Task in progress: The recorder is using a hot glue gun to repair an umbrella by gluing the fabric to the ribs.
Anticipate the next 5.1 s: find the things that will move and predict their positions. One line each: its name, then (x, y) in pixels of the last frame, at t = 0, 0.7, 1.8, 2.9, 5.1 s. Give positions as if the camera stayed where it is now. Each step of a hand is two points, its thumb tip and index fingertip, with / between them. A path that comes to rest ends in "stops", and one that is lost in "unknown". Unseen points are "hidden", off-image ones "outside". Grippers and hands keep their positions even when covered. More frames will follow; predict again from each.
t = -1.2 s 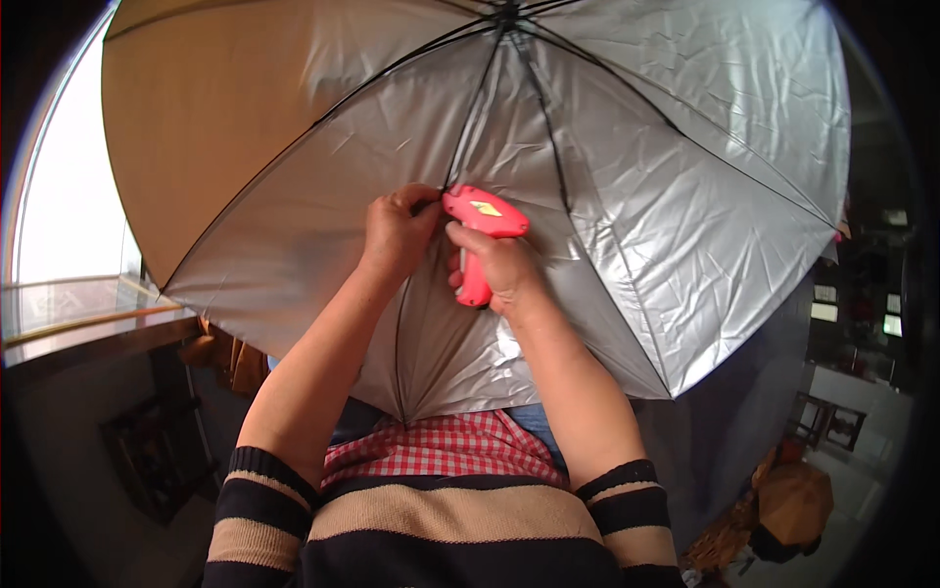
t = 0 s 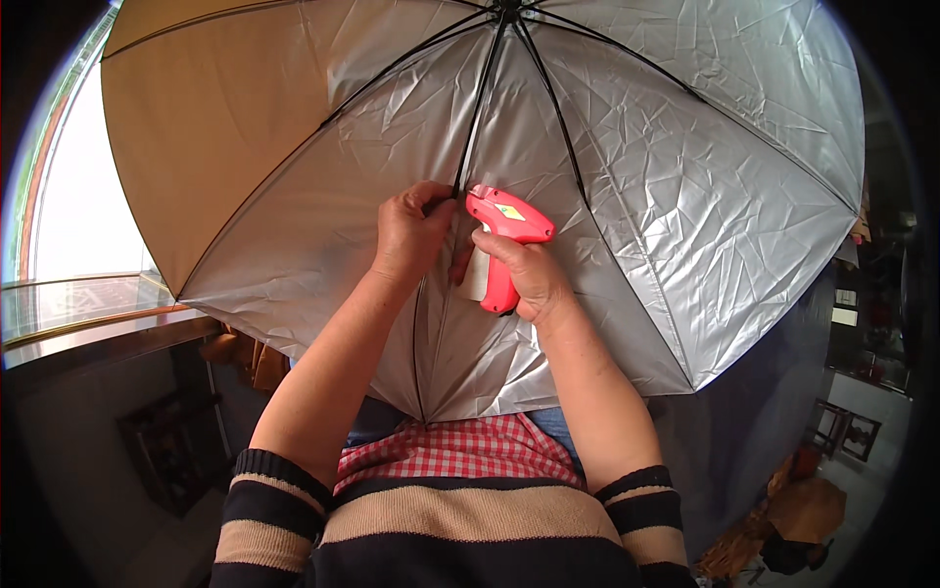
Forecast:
open umbrella with silver lining: (492, 162) (492, 163) (489, 165) (493, 168) (494, 43)
left hand: (451, 205)/(451, 196) (449, 201)/(449, 194) (439, 206)/(427, 196) (442, 210)/(442, 203) (494, 302)/(497, 262)
right hand: (480, 233)/(473, 226) (483, 231)/(468, 229) (474, 236)/(474, 223) (463, 233)/(453, 227) (720, 414)/(714, 422)

